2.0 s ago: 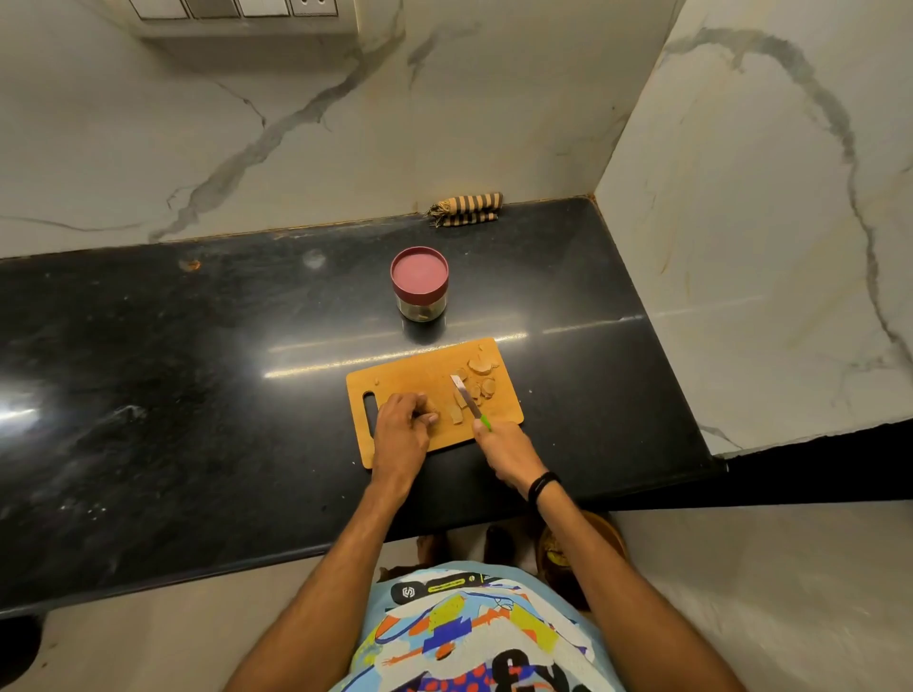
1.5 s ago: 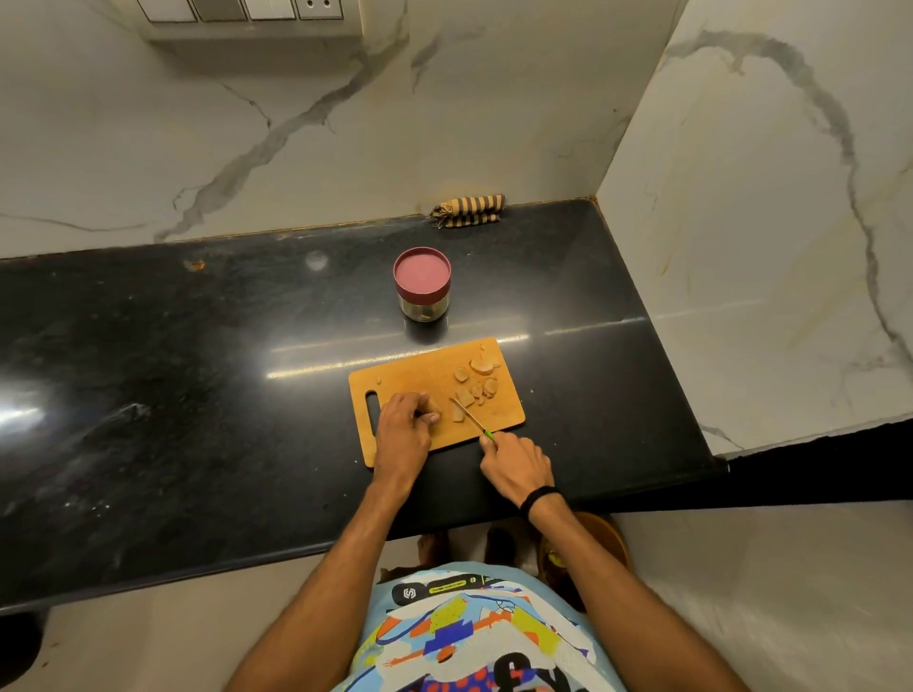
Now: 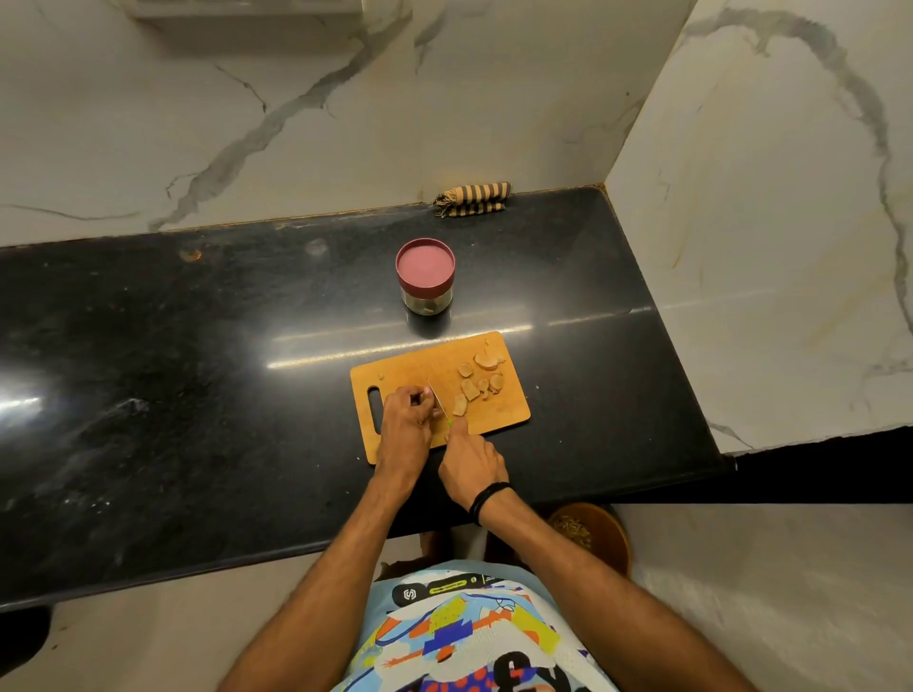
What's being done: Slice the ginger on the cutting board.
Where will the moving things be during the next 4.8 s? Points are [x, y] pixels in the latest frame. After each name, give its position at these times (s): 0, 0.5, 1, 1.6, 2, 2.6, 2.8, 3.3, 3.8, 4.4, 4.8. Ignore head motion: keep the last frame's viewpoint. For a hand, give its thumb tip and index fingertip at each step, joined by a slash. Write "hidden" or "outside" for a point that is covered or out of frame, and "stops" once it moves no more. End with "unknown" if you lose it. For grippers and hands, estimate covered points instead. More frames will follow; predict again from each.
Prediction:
small knife with green handle: [444, 414] [441, 409] [461, 412] [458, 427] [461, 407] [439, 411] [438, 409] [436, 414] [437, 413] [438, 409] [437, 405]
left hand: [428, 398]/[432, 398] [430, 388]/[431, 396] [431, 405]/[430, 394] [439, 414]/[429, 388] [428, 417]/[414, 384] [433, 415]/[424, 388] [430, 414]/[418, 385] [420, 409]/[420, 384] [423, 407]/[425, 388] [423, 403]/[426, 390] [422, 395]/[424, 389]
right hand: [456, 451]/[456, 435] [449, 438]/[451, 430] [464, 436]/[468, 443] [467, 443]/[468, 464] [460, 429]/[460, 445] [450, 445]/[452, 426] [452, 446]/[454, 422] [448, 450]/[448, 434] [449, 442]/[450, 431] [447, 434]/[448, 423] [447, 426]/[448, 425]

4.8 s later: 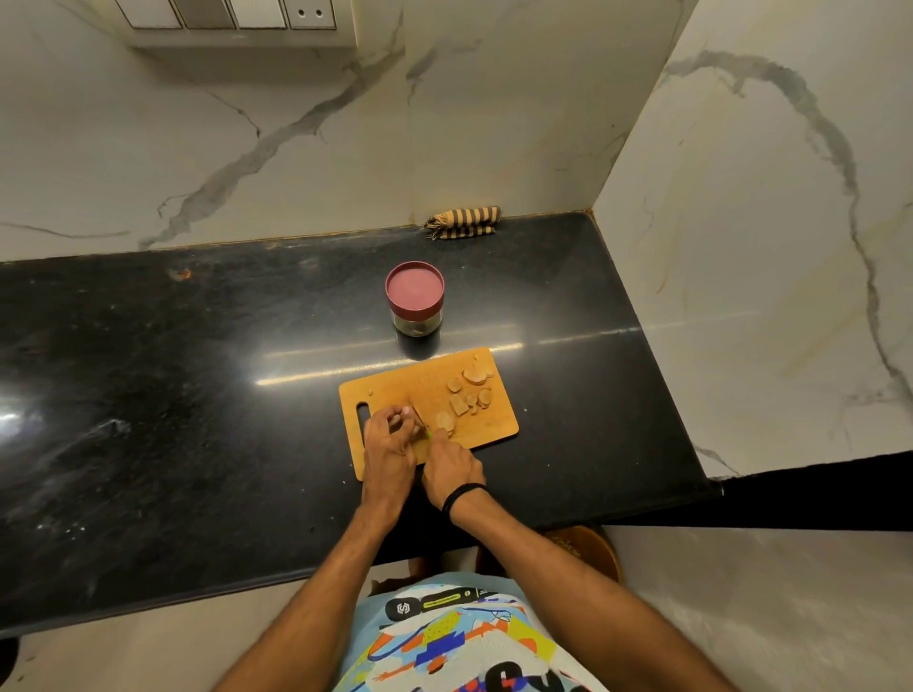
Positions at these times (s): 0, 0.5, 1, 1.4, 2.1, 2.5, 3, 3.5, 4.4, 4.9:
small knife with green handle: [425, 428] [433, 438] [441, 443] [455, 443] [452, 446] [430, 440] [433, 443] [429, 450] [422, 438] [420, 440]
left hand: [409, 419]/[412, 412] [412, 426]/[411, 414] [421, 436]/[409, 415] [423, 437]/[410, 424] [417, 450]/[404, 434] [410, 445]/[399, 421] [410, 445]/[395, 419] [410, 439]/[403, 416] [403, 433]/[398, 410] [403, 433]/[395, 414]
right hand: [435, 450]/[435, 448] [447, 471]/[452, 461] [456, 474]/[460, 463] [464, 466]/[468, 463] [460, 465]/[465, 468] [433, 465]/[438, 457] [438, 467]/[441, 466] [430, 473]/[434, 476] [427, 459]/[429, 457] [435, 475]/[430, 459]

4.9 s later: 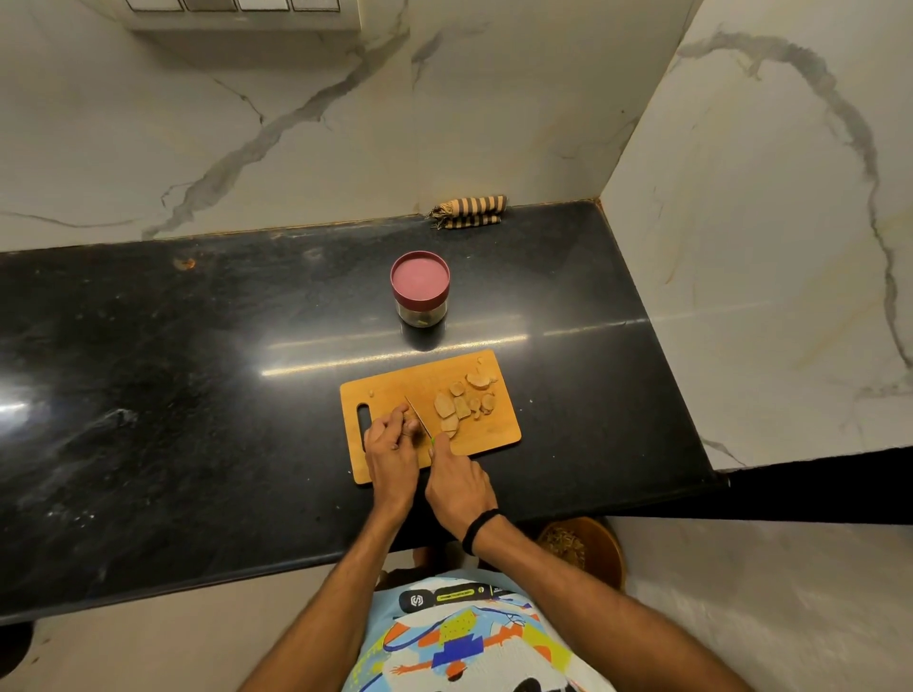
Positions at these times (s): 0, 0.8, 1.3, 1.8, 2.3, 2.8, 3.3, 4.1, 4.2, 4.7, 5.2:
small knife with green handle: [425, 431] [424, 429] [427, 433] [424, 427] [443, 444] [447, 439] [445, 446] [427, 427] stops
right hand: [440, 466]/[436, 450] [435, 457]/[433, 439] [440, 464]/[437, 447] [438, 455]/[434, 443] [452, 470]/[454, 470] [453, 455]/[453, 483] [456, 458]/[454, 485] [434, 446]/[440, 451] [434, 447]/[439, 450] [433, 452]/[436, 454] [438, 460]/[439, 459]

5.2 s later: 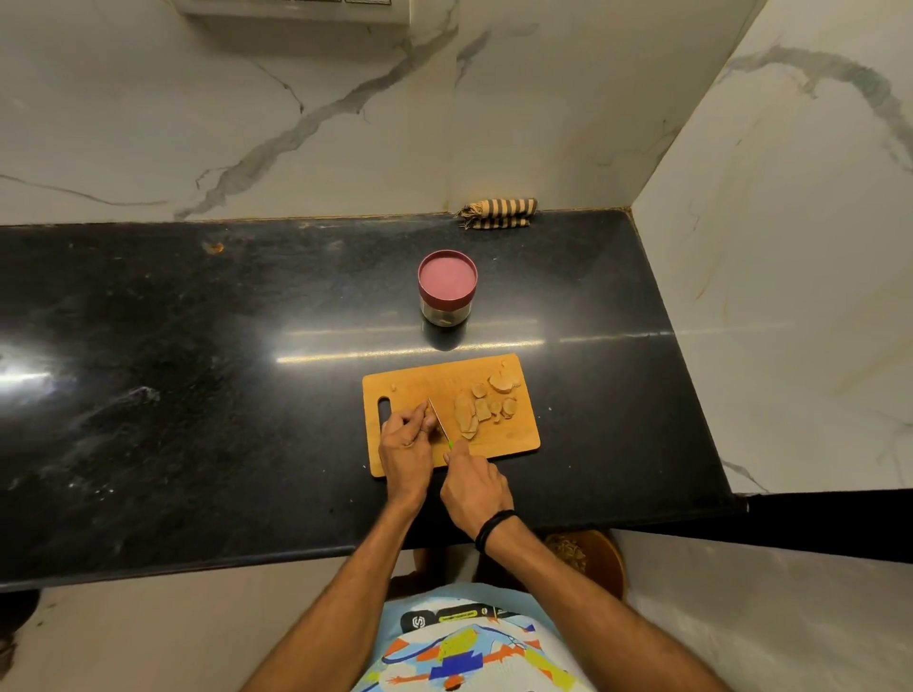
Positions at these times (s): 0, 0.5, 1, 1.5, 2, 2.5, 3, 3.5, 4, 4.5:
small knife with green handle: [444, 432] [442, 425] [458, 458] [465, 448] [456, 435] [449, 435] [449, 436] [447, 435] [462, 457] [468, 459]
right hand: [455, 461]/[455, 461] [448, 454]/[450, 443] [464, 479]/[468, 482] [468, 470]/[470, 476] [458, 459]/[460, 464] [451, 460]/[455, 465] [454, 462]/[458, 465] [450, 462]/[453, 460] [465, 478]/[471, 487] [471, 470]/[472, 499]

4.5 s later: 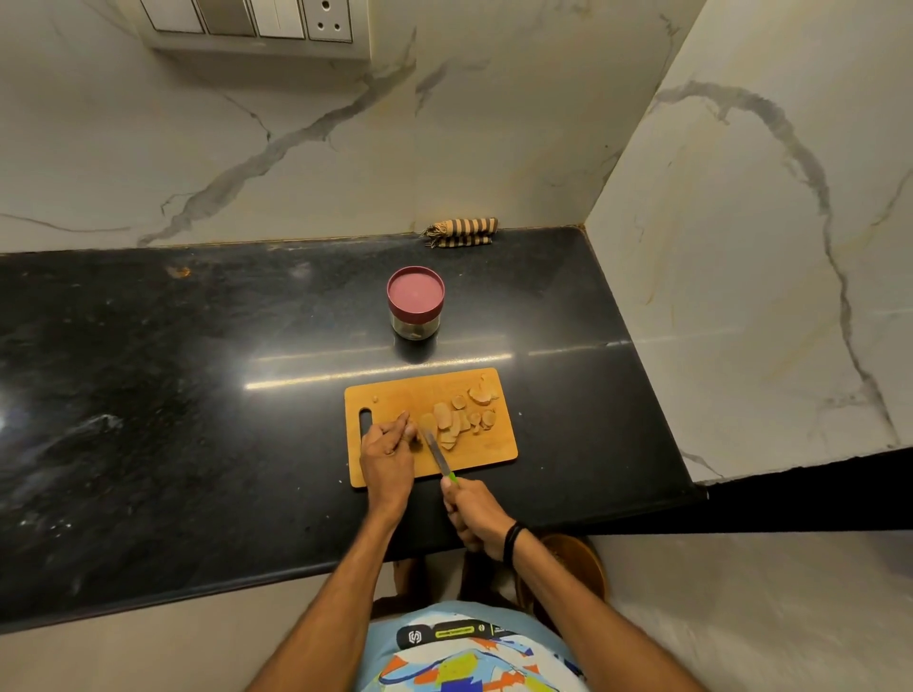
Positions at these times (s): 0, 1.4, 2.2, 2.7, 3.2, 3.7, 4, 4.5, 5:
small knife with green handle: [444, 465] [429, 439] [425, 438] [420, 436] [439, 465] [449, 450] [431, 445] stops
right hand: [447, 476]/[449, 504] [430, 458]/[433, 466] [427, 460]/[431, 463] [424, 453]/[428, 462] [442, 483]/[448, 493] [453, 469]/[456, 479] [432, 466]/[438, 475] [434, 464]/[438, 473] [429, 461]/[433, 470]

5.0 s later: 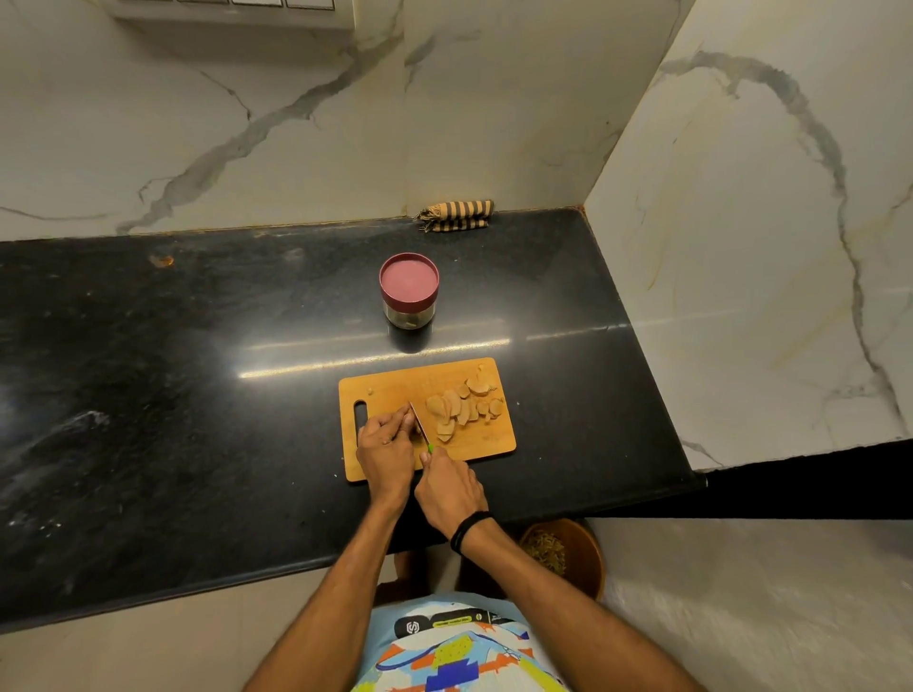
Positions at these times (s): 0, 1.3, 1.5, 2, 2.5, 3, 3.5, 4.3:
small knife with green handle: [424, 435] [422, 425] [425, 426] [445, 454] [441, 449] [448, 445] [445, 450] [432, 452]
right hand: [426, 454]/[430, 463] [428, 447]/[433, 449] [422, 438]/[430, 450] [448, 475]/[455, 487] [444, 466]/[450, 473] [450, 465]/[455, 473] [450, 469]/[456, 476] [434, 469]/[440, 480]

